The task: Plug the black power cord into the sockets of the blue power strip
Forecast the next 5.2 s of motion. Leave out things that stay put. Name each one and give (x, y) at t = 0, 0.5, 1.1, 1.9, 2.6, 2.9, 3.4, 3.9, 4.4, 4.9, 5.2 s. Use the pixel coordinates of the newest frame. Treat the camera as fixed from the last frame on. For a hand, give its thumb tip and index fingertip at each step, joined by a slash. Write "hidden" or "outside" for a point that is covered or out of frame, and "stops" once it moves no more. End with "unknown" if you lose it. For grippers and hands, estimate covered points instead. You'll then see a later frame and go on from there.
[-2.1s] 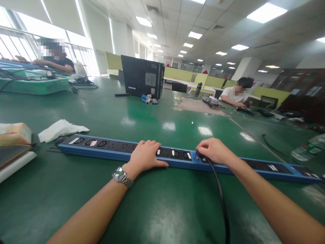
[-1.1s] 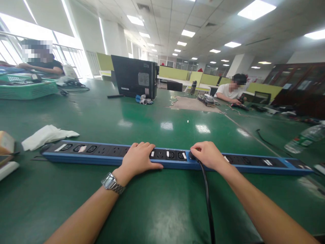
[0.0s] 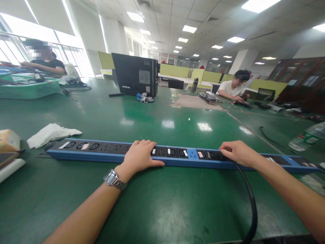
black power cord with plug: (225, 155) (174, 149) (182, 137) (196, 152) (228, 151) (226, 154) (205, 143) (163, 150) (188, 145) (206, 143) (229, 154)
right hand: (221, 151)/(220, 156) (173, 142)/(170, 145) (179, 133)/(177, 137) (195, 147)/(193, 151) (224, 145)/(223, 148) (223, 149)/(222, 153) (205, 140)/(203, 143) (163, 144)/(162, 146) (187, 140)/(185, 144) (205, 139)/(203, 143) (228, 148)/(227, 151)

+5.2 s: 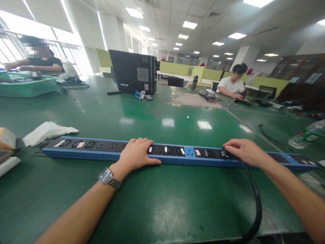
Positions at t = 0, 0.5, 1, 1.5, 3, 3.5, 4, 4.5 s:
black power cord with plug: (227, 152) (226, 149) (160, 149) (193, 141) (222, 150) (224, 151) (222, 153) (183, 151)
right hand: (227, 146)/(225, 149) (224, 140)/(223, 144) (160, 143)/(158, 145) (189, 137)/(189, 141) (222, 145)/(219, 147) (221, 147)/(221, 151) (219, 148)/(219, 152) (183, 143)/(183, 146)

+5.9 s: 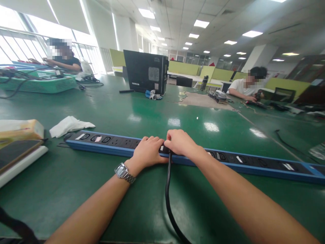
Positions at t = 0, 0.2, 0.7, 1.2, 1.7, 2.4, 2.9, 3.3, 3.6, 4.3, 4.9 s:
black power cord with plug: (168, 149) (196, 137) (204, 152) (228, 146) (236, 157) (174, 149) (175, 141) (204, 152) (206, 148) (235, 157) (180, 148)
right hand: (169, 140)/(168, 141) (194, 131)/(193, 131) (203, 146)/(202, 150) (228, 142)/(226, 146) (235, 150)/(234, 155) (173, 141)/(172, 144) (177, 135)/(177, 139) (203, 147)/(203, 151) (208, 142)/(207, 146) (234, 151)/(233, 155) (181, 142)/(180, 146)

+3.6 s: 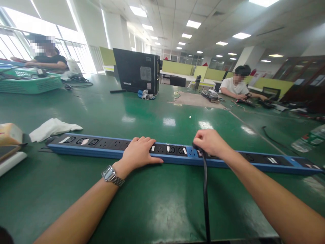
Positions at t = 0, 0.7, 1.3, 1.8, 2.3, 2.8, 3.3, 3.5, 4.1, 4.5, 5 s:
black power cord with plug: (198, 146) (225, 153) (172, 147) (159, 149) (197, 148) (207, 136) (225, 153) (225, 154) (170, 147) (161, 150) (196, 145)
right hand: (199, 140)/(198, 144) (224, 148)/(223, 152) (173, 141)/(172, 145) (159, 142)/(160, 145) (197, 144)/(197, 148) (207, 132)/(204, 136) (223, 149)/(224, 153) (222, 149)/(222, 153) (169, 142)/(168, 145) (161, 143)/(160, 146) (195, 139)/(195, 144)

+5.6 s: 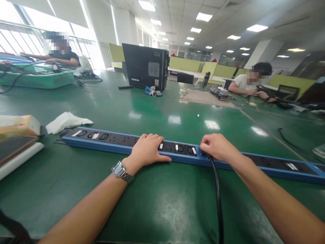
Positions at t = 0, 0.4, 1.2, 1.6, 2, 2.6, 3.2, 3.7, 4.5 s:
black power cord with plug: (204, 151) (236, 145) (228, 142) (172, 144) (167, 146) (205, 148) (236, 145) (237, 156) (171, 147)
right hand: (202, 145)/(202, 150) (233, 141)/(233, 146) (225, 138)/(223, 143) (171, 138)/(171, 141) (169, 137)/(169, 139) (204, 142)/(204, 147) (233, 141)/(233, 145) (233, 151)/(233, 155) (170, 140)/(170, 143)

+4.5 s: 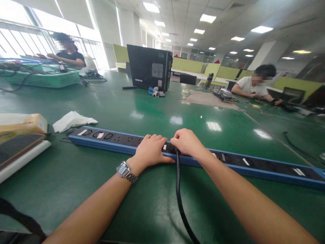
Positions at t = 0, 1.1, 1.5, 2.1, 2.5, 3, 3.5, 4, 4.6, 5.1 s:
black power cord with plug: (174, 148) (207, 153) (250, 142) (242, 158) (208, 144) (170, 148) (216, 152) (207, 151) (246, 156) (243, 158)
right hand: (174, 141)/(173, 145) (205, 148)/(204, 151) (248, 137)/(245, 141) (240, 152)/(240, 156) (208, 139)/(206, 143) (170, 141)/(171, 142) (217, 145)/(216, 149) (206, 145)/(207, 150) (245, 149)/(245, 154) (241, 151)/(242, 156)

